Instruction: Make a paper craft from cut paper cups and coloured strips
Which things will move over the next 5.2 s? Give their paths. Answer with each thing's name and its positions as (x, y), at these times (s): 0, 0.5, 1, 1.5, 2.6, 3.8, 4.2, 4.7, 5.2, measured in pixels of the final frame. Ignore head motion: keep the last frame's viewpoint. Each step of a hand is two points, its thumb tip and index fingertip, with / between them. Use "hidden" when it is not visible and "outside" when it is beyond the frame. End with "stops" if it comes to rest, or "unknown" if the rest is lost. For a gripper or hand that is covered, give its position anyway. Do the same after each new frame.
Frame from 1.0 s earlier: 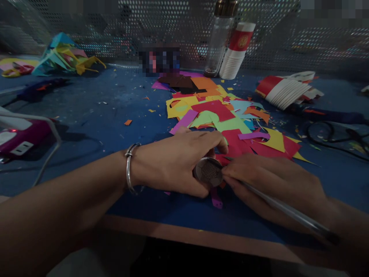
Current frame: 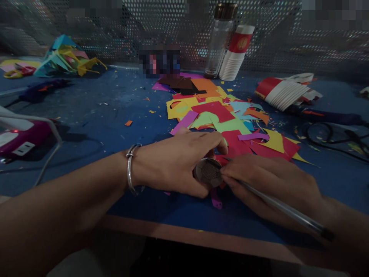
clear ballpoint pen with black ends: (274, 202) (279, 209) (274, 203) (273, 204) (289, 206) (286, 207) (285, 208) (286, 206) (290, 207)
right hand: (232, 175)/(225, 181) (237, 180)/(233, 193) (234, 179)/(230, 188) (233, 178)/(227, 187) (243, 178)/(235, 186) (237, 174)/(229, 182) (236, 178)/(230, 186) (237, 173)/(229, 181) (238, 176)/(231, 183)

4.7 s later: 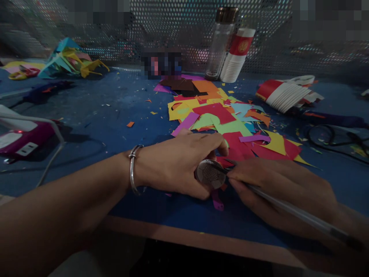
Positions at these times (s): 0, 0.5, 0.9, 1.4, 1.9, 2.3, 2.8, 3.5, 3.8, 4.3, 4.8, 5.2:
clear ballpoint pen with black ends: (288, 209) (292, 210) (295, 202) (293, 204) (293, 206) (294, 204) (293, 201) (292, 201) (293, 201) (298, 193) (304, 192) (301, 190)
left hand: (209, 190)/(225, 163) (209, 190)/(226, 162) (210, 190)/(225, 164) (209, 188)/(225, 162) (208, 188)/(226, 162) (208, 189)/(226, 163) (209, 190)/(225, 164) (210, 190)/(225, 163) (210, 189)/(226, 164) (206, 186)/(235, 160) (210, 186)/(229, 146) (207, 184)/(236, 154)
right hand: (239, 175)/(231, 183) (240, 178)/(233, 185) (243, 175)/(239, 183) (241, 178)/(237, 186) (243, 178)/(237, 187) (242, 176)/(237, 184) (243, 174)/(239, 185) (241, 174)/(238, 183) (242, 173)/(238, 183) (250, 173)/(241, 181) (251, 169)/(244, 180) (249, 170)/(242, 179)

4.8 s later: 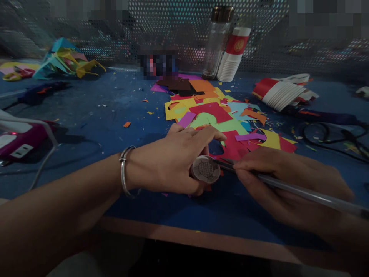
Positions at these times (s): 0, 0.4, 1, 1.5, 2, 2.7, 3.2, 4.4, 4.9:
clear ballpoint pen with black ends: (294, 189) (292, 187) (285, 188) (275, 185) (282, 192) (271, 186) (282, 184) (281, 187) (283, 194)
left hand: (206, 185)/(224, 145) (202, 183)/(230, 152) (201, 182)/(229, 151) (202, 182)/(228, 154) (203, 182)/(226, 157) (202, 181)/(226, 158) (202, 182)/(225, 157) (202, 184)/(224, 159) (203, 184)/(223, 160)
right hand: (244, 167)/(238, 178) (242, 168)/(235, 177) (235, 171)/(230, 178) (232, 168)/(224, 174) (231, 171)/(226, 179) (228, 169)/(222, 175) (235, 169)/(228, 176) (232, 170)/(228, 176) (233, 173)/(228, 179)

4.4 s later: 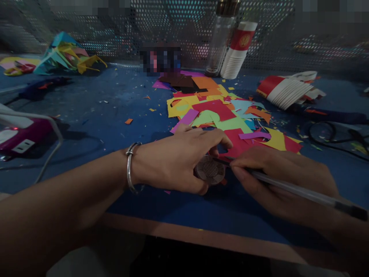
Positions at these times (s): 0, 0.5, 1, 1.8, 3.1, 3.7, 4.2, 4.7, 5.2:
clear ballpoint pen with black ends: (289, 187) (292, 194) (288, 186) (288, 193) (281, 193) (282, 191) (283, 190) (287, 192) (288, 192)

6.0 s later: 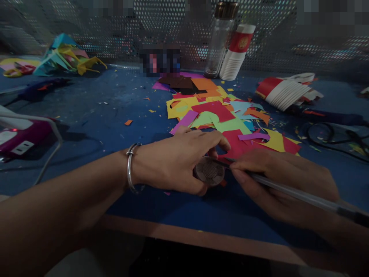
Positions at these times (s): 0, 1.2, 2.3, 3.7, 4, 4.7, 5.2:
clear ballpoint pen with black ends: (293, 192) (267, 169) hidden (275, 152) (245, 145) (283, 162) (254, 155)
left hand: (206, 184)/(226, 158) (206, 183)/(230, 155) (209, 183)/(228, 150) (216, 183)/(230, 125) (219, 178)/(233, 132) (213, 180)/(229, 124) (216, 175)/(236, 130)
right hand: (238, 170)/(231, 177) (228, 167)/(225, 172) unknown

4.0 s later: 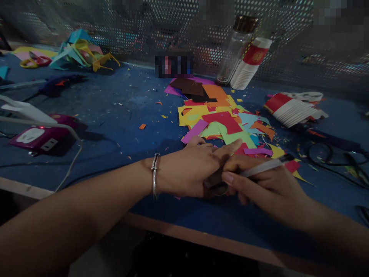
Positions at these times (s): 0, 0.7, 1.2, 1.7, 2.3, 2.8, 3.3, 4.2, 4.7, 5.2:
clear ballpoint pen with black ends: (254, 170) (284, 190) (260, 180) (290, 191) (263, 182) (280, 193) (260, 171) (346, 168) (277, 163) (290, 160)
paper watch with cup-base dial and purple strap: (215, 183) (217, 183) (216, 184) (217, 182) (216, 185) (217, 184) (216, 182) (216, 167) (228, 163) (228, 155)
left hand: (225, 191)/(241, 151) (220, 192)/(239, 142) (223, 188)/(244, 149) (218, 192)/(238, 142) (223, 189)/(245, 148) (218, 195)/(245, 146) (218, 196)/(230, 181) (213, 178)/(250, 120) (225, 172)/(277, 117) (218, 164)/(279, 111)
right hand: (224, 173)/(231, 191) (241, 181)/(243, 195) (226, 174)/(226, 185) (244, 179)/(243, 189) (227, 176)/(228, 188) (241, 179)/(242, 193) (228, 177)/(239, 200) (294, 142)/(283, 151) (238, 155)/(244, 154) (245, 150)/(254, 151)

